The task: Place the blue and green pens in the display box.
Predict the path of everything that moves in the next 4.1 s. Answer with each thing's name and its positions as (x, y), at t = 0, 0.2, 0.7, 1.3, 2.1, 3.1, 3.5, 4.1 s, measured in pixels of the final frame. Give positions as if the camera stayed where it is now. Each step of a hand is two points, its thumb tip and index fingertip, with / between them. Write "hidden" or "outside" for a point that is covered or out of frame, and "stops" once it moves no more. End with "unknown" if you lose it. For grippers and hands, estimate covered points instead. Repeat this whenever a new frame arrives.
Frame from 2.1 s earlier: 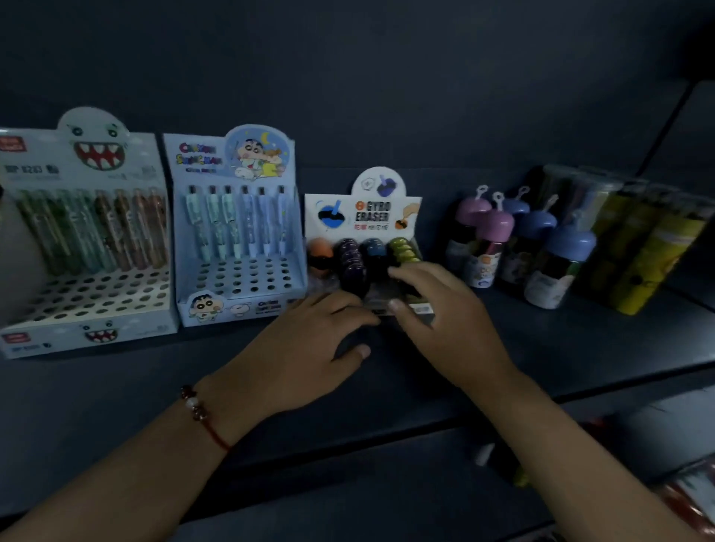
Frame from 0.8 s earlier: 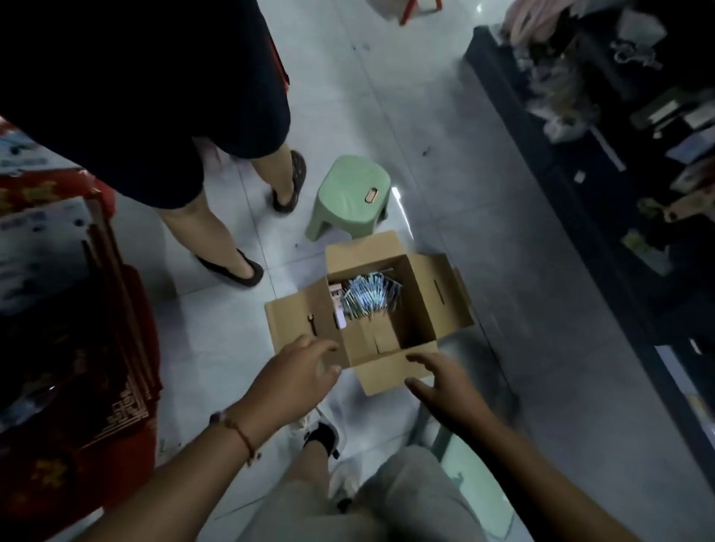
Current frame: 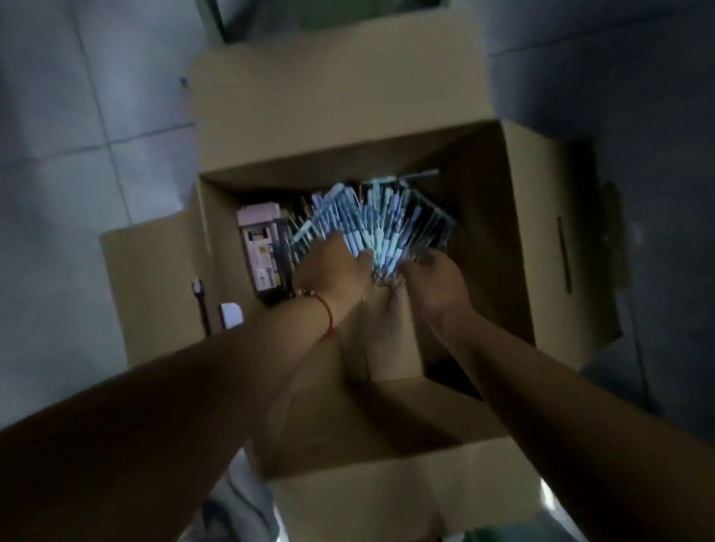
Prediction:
left hand: (370, 245)/(340, 236) (373, 234)/(329, 219) (366, 234)/(344, 217) (345, 230)/(359, 243) unknown
right hand: (399, 261)/(400, 260) (399, 239)/(405, 258) (393, 247)/(400, 261) (394, 252)/(394, 266) unknown

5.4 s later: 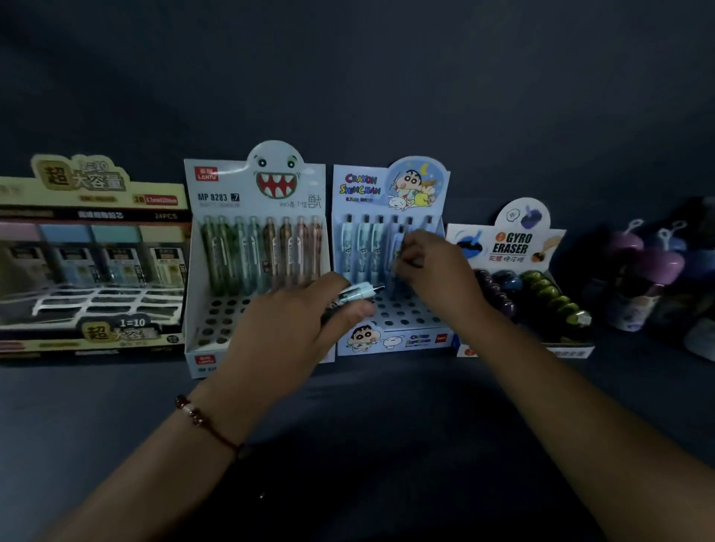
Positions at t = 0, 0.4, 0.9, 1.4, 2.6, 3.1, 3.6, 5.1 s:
mint green pen: hidden hidden (351, 278) (398, 297) (355, 257) (349, 260) (348, 252) (348, 252)
mint green pen: (353, 295) (349, 288) (340, 266) (334, 268) (315, 316) (317, 316) (302, 296) (365, 306)
left hand: (366, 300)/(346, 297) (358, 292)/(341, 301) (349, 273)/(365, 287) (335, 278)/(359, 255) (309, 321)/(324, 300) (311, 320)/(326, 299) (295, 300)/(308, 280) (361, 305)/(368, 293)
right hand: (393, 264)/(399, 257) (403, 254)/(415, 223) (348, 297)/(342, 288) (425, 261)/(418, 259) (363, 237)/(361, 227) (351, 242)/(348, 245) (350, 246)/(342, 226) (439, 216)/(439, 201)

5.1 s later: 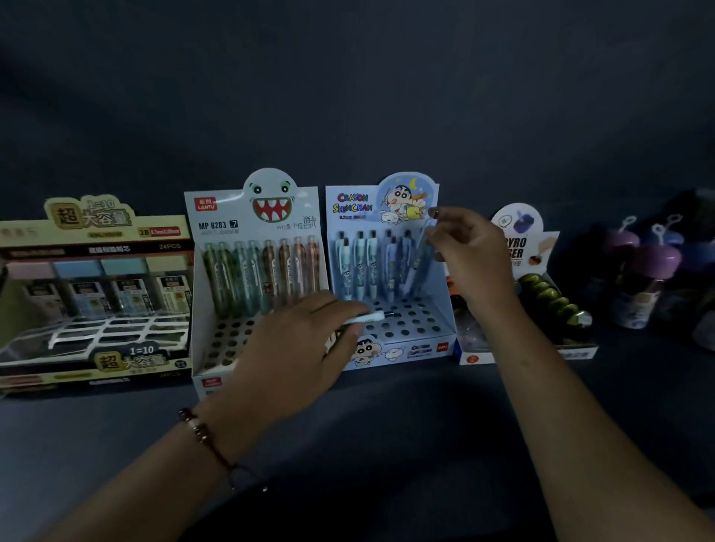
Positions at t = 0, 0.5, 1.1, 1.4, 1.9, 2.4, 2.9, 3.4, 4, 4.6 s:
blue pen: (418, 259) (404, 265) (400, 267) (395, 256) stops
mint green pen: (362, 320) (352, 324) (341, 322) (338, 320) (328, 302) (398, 251) (367, 273) (358, 270) (356, 270) (385, 300)
left hand: (358, 320)/(365, 307) (348, 330)/(359, 314) (342, 329)/(355, 313) (346, 328)/(353, 309) (338, 312)/(337, 292) (375, 359)/(375, 311) (383, 370)/(383, 330) (380, 370)/(383, 331) (378, 368)/(382, 335) (477, 481)/(479, 427)
right hand: (430, 228)/(429, 213) (411, 244)/(411, 230) (408, 253)/(409, 241) (408, 240)/(415, 215) (347, 307)/(335, 291) (420, 222)/(418, 207) (374, 254)/(376, 233) (363, 255)/(363, 250) (362, 260)/(362, 259) (540, 477)/(515, 430)

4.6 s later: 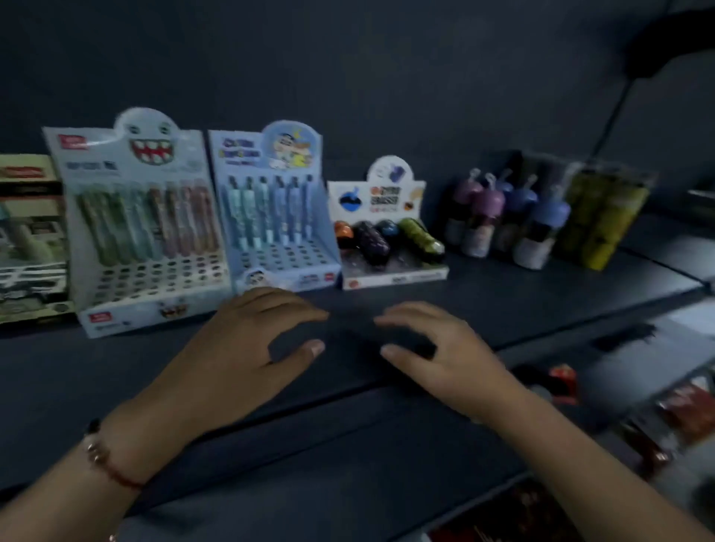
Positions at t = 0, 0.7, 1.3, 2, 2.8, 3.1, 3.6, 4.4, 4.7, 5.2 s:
mint green pen: hidden hidden hidden hidden outside outside outside outside outside (563, 287)
mint green pen: hidden hidden hidden hidden hidden outside outside outside outside (468, 309)
left hand: (327, 342)/(337, 313) outside outside outside outside outside outside outside outside (481, 316)/(466, 283)

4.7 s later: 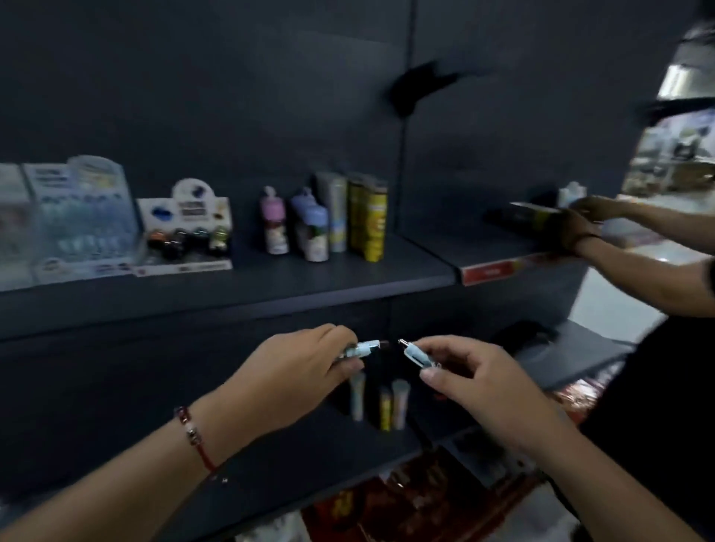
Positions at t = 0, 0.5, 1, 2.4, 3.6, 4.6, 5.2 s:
mint green pen: (420, 356) (203, 252) (134, 214) (67, 218) stops
mint green pen: hidden hidden hidden hidden (53, 233) (71, 211) (36, 216)
mint green pen: (359, 351) (146, 269) (59, 264) (43, 257) (26, 236) (45, 262) (45, 267)
left hand: (363, 356)/(359, 344) (145, 271)/(157, 254) (68, 261)/(74, 254) (44, 253)/(59, 247) (24, 237)/(36, 238) (47, 259)/(58, 257) (49, 261)/(62, 261)
right hand: (420, 374)/(407, 352) (201, 235)/(197, 235) (133, 195)/(132, 192) (63, 210)/(78, 215) (60, 232)/(53, 226) (79, 197)/(89, 199) (32, 200)/(44, 199)

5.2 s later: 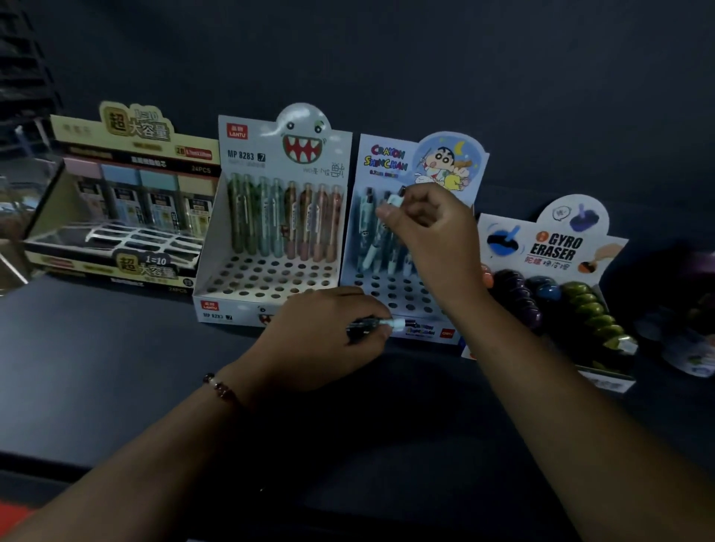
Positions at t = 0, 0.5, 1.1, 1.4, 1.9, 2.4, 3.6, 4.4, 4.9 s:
mint green pen: (380, 232) (362, 243) (365, 237) (365, 237) (365, 237) (365, 237) (365, 237) (365, 237) hidden
mint green pen: (375, 325) (377, 319) (380, 305) (386, 314) (416, 295) (475, 266) (390, 245) (380, 241) hidden
left hand: (388, 320)/(394, 315) (388, 318)/(393, 310) (389, 309)/(382, 295) (402, 320)/(399, 305) (408, 306)/(400, 297) (417, 342)/(413, 312) (412, 354)/(415, 330) (410, 358)/(416, 332) outside
right hand: (383, 205)/(397, 206) (356, 232)/(369, 238) (430, 301)/(414, 273) (415, 309)/(406, 302) (445, 287)/(435, 273) (504, 229)/(496, 224) (399, 226)/(402, 214) (388, 244)/(407, 263) outside

